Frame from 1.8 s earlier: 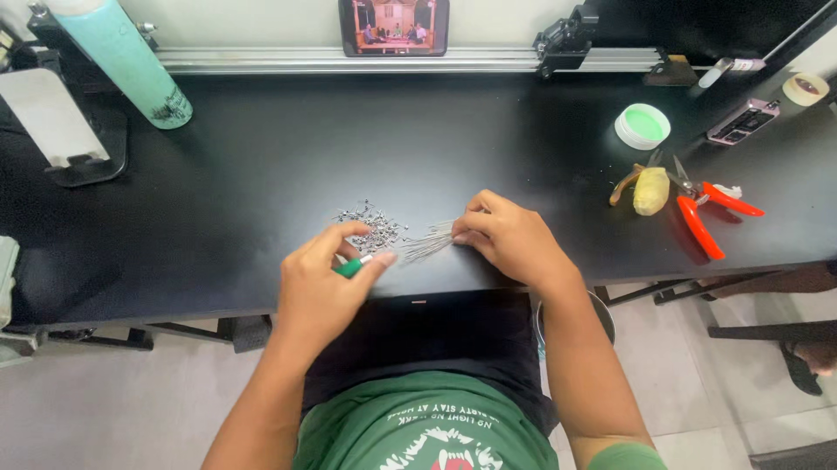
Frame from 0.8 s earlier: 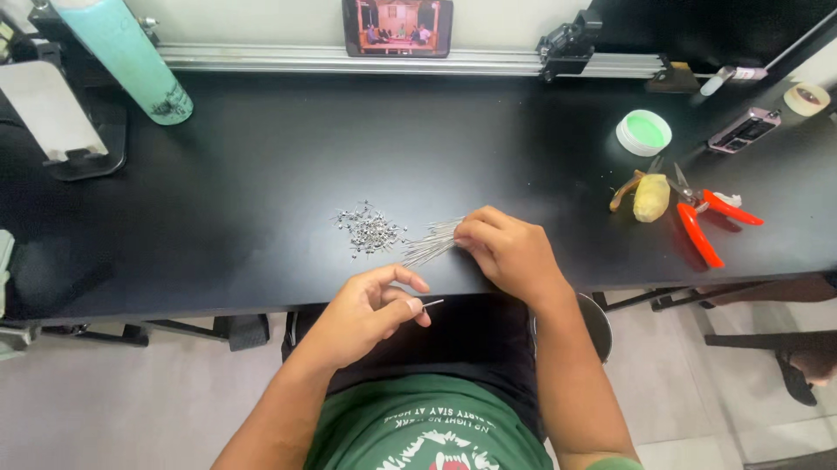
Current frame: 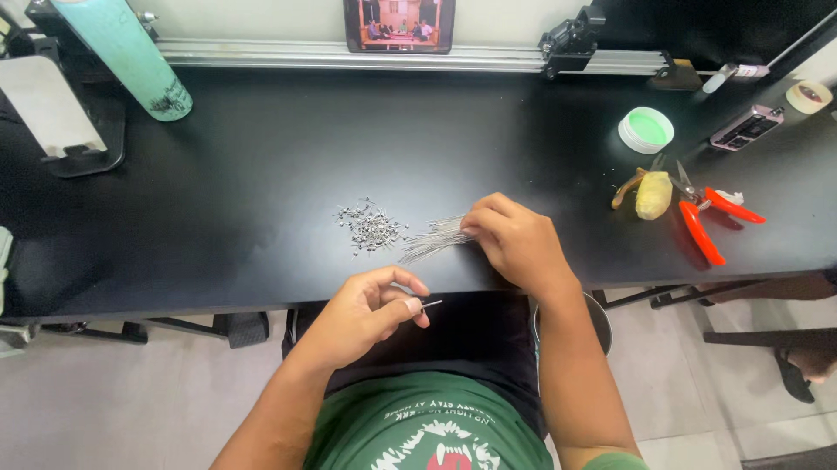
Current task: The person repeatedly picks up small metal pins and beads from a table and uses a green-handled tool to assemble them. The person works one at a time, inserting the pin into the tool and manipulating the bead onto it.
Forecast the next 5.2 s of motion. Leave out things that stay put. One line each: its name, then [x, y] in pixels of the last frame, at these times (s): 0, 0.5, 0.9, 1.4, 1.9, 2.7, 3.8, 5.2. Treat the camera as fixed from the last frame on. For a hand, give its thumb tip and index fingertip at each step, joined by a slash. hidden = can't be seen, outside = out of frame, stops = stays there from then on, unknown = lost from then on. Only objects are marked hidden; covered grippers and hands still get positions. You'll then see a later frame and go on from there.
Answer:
green-handled tool with thin metal rod: [426, 304] [433, 316] [419, 326] [410, 307] [416, 315] [422, 312] [400, 287] [436, 327]
green tool with metal socket head: hidden hidden [487, 291] [470, 296] [454, 311] [450, 311] [506, 252] hidden
thin metal pin: hidden [447, 305] [441, 326] [429, 298] [439, 337] [429, 323] hidden hidden
left hand: [413, 306]/[425, 295] [427, 319]/[443, 303] [434, 333]/[451, 320] [431, 314]/[430, 294] [432, 326]/[432, 302] [411, 310]/[426, 305] [412, 303]/[414, 229] [437, 334]/[454, 311]
right hand: [467, 226]/[469, 229] [456, 286]/[459, 293] [448, 309]/[450, 302] [468, 308]/[463, 290] [461, 315]/[457, 304] [451, 323]/[443, 307] [497, 266]/[487, 229] [457, 298]/[462, 301]

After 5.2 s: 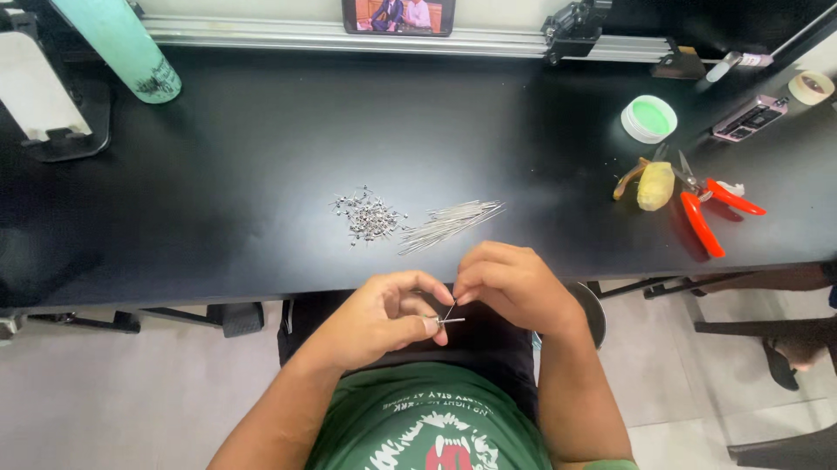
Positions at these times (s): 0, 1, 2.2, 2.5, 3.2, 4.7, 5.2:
green-handled tool with thin metal rod: [434, 320] [411, 303] [414, 313] [421, 310] [412, 303] [419, 320] [413, 308]
green tool with metal socket head: hidden [456, 294] [450, 309] [451, 306] [459, 298] hidden [464, 299]
thin metal pin: [450, 311] [431, 295] [431, 323] [430, 314] [431, 301] hidden hidden
thin metal pin: hidden hidden hidden hidden hidden [444, 313] [433, 298]
left hand: [434, 328]/[452, 304] [429, 313]/[430, 288] [419, 320]/[439, 305] [415, 316]/[431, 307] [418, 319]/[434, 253] [436, 328]/[453, 303] [431, 317]/[432, 290]
right hand: [455, 290]/[460, 293] [465, 300]/[462, 296] [452, 315]/[450, 309] [448, 318]/[446, 307] [465, 303]/[455, 289] [461, 287]/[457, 285] [465, 306]/[463, 299]

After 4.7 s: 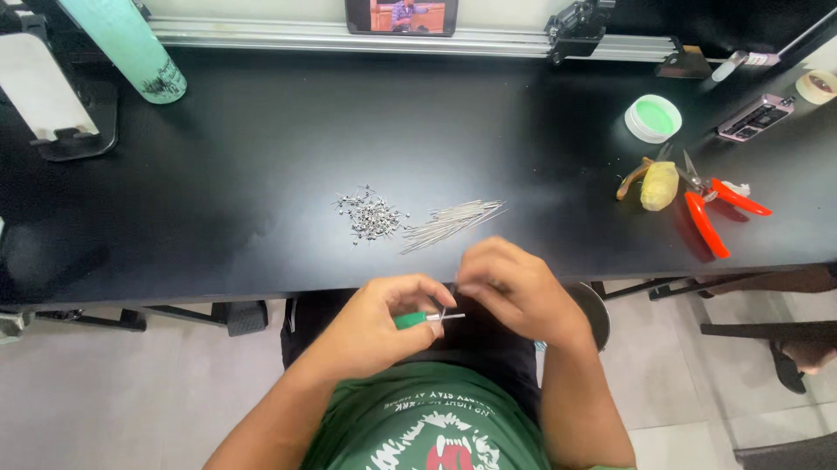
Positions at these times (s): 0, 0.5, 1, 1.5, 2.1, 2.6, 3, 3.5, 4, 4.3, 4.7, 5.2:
green-handled tool with thin metal rod: [418, 319] [413, 306] [422, 310] [421, 310] [417, 312] [409, 292] [350, 232] [375, 277] [433, 317] [420, 317] [414, 303] [419, 308]
green tool with metal socket head: hidden [463, 298] [456, 308] [450, 306] [452, 310] [494, 267] [514, 239] [537, 207] [509, 242] [492, 264] [471, 296] [453, 306]
thin metal pin: [443, 312] [432, 297] [438, 302] [434, 309] [433, 315] hidden hidden hidden hidden hidden hidden hidden
thin metal pin: hidden hidden hidden hidden hidden hidden hidden [490, 218] [459, 303] [452, 296] [433, 294] [439, 295]
left hand: [435, 327]/[453, 302] [431, 315]/[432, 289] [433, 321]/[440, 290] [420, 313]/[435, 299] [420, 319]/[442, 295] [421, 317]/[428, 236] [379, 231]/[356, 190] [402, 280]/[400, 245] [439, 322]/[457, 297] [436, 326]/[451, 301] [432, 313]/[432, 286] [429, 318]/[426, 288]
right hand: [461, 285]/[457, 284] [464, 305]/[462, 298] [468, 279]/[478, 327] [457, 284]/[464, 315] [450, 315]/[445, 307] [485, 285]/[476, 255] [505, 213]/[502, 198] [510, 201]/[511, 207] [471, 278]/[476, 285] [477, 278]/[465, 259] [468, 305]/[469, 293] [460, 294]/[463, 310]

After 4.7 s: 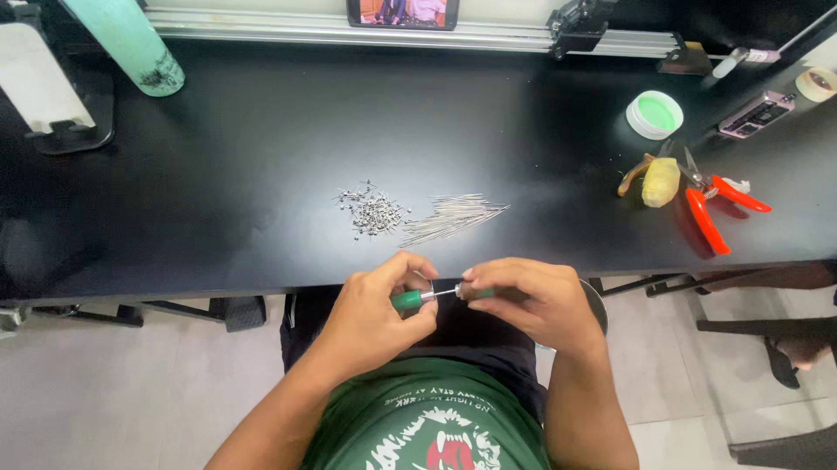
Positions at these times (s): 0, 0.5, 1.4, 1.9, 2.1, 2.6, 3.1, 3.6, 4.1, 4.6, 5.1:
green-handled tool with thin metal rod: [415, 299] [420, 304] [420, 302] [422, 310] [415, 304] [324, 224] [321, 229] [324, 231] [324, 233] [386, 290] [419, 302]
green tool with metal socket head: [472, 291] [454, 301] [451, 300] [454, 309] [456, 299] hidden hidden hidden hidden hidden hidden
thin metal pin: [433, 290] [439, 291] [438, 292] [441, 310] [436, 303] hidden hidden hidden hidden hidden hidden
left hand: [433, 309]/[432, 281] [430, 313]/[426, 284] [424, 306]/[444, 271] [420, 310]/[440, 268] [420, 317]/[432, 257] [354, 220]/[325, 193] [352, 217]/[322, 193] [353, 218]/[326, 197] [354, 220]/[331, 201] [415, 285]/[418, 254] [438, 305]/[449, 283]
right hand: [469, 300]/[470, 288] [460, 289]/[463, 305] [458, 286]/[459, 305] [458, 284]/[466, 329] [462, 297]/[451, 298] [460, 242]/[457, 235] [424, 233]/[425, 231] [429, 231]/[426, 226] [474, 241]/[476, 216] [482, 223]/[487, 218] [486, 224]/[484, 231]

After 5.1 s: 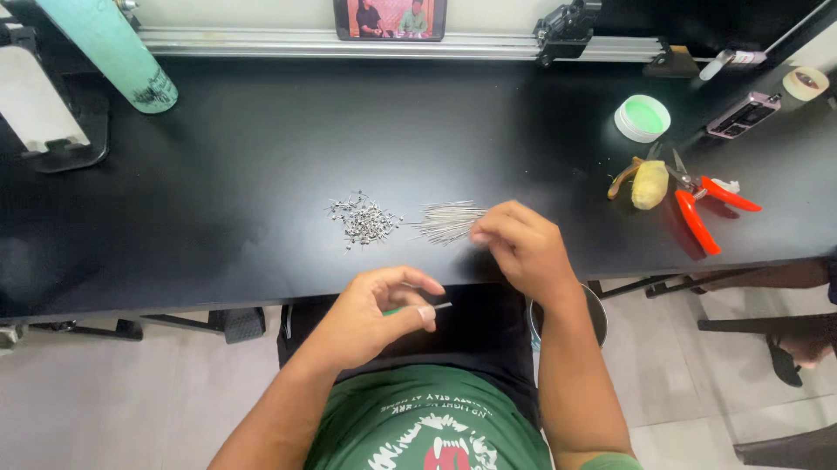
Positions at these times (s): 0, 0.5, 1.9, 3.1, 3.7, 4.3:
green-handled tool with thin metal rod: [411, 309] [415, 323] [420, 310] [411, 311] [336, 232] [433, 319]
left hand: [429, 312]/[440, 290] [434, 331]/[449, 311] [411, 312]/[422, 304] [414, 318]/[430, 264] [367, 227]/[341, 196] [436, 325]/[453, 307]
right hand: [476, 230]/[474, 237] [446, 299]/[454, 302] [448, 311]/[449, 304] [454, 299]/[442, 300] [502, 235]/[504, 215] [472, 276]/[477, 287]

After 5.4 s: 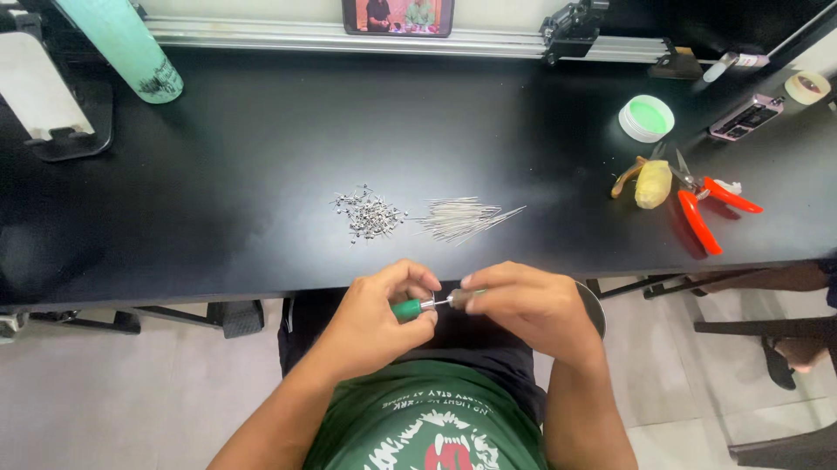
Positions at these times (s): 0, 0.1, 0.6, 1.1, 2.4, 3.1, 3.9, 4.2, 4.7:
green-handled tool with thin metal rod: [413, 308] [417, 315] [427, 318] [421, 315] [344, 216] [407, 288] [421, 310] [413, 286] [412, 296]
green tool with metal socket head: [463, 298] [452, 311] [450, 315] [447, 313] hidden [525, 218] [493, 257] [480, 274] [457, 290]
thin metal pin: [433, 299] [440, 311] [433, 326] [429, 324] hidden hidden hidden hidden hidden
thin metal pin: hidden hidden hidden hidden hidden hidden [457, 290] [431, 279] [433, 287]
left hand: [433, 315]/[433, 287] [433, 323]/[441, 298] [420, 321]/[435, 307] [418, 317]/[430, 311] [370, 213]/[349, 190] [433, 288]/[438, 271] [440, 320]/[457, 304] [431, 295]/[435, 276] [428, 305]/[436, 277]
right hand: [479, 300]/[471, 309] [472, 320]/[464, 332] [463, 299]/[453, 301] [453, 331]/[441, 310] [522, 216]/[517, 197] [494, 208]/[497, 215] [464, 268]/[467, 275] [474, 286]/[467, 261] [474, 296]/[467, 308]

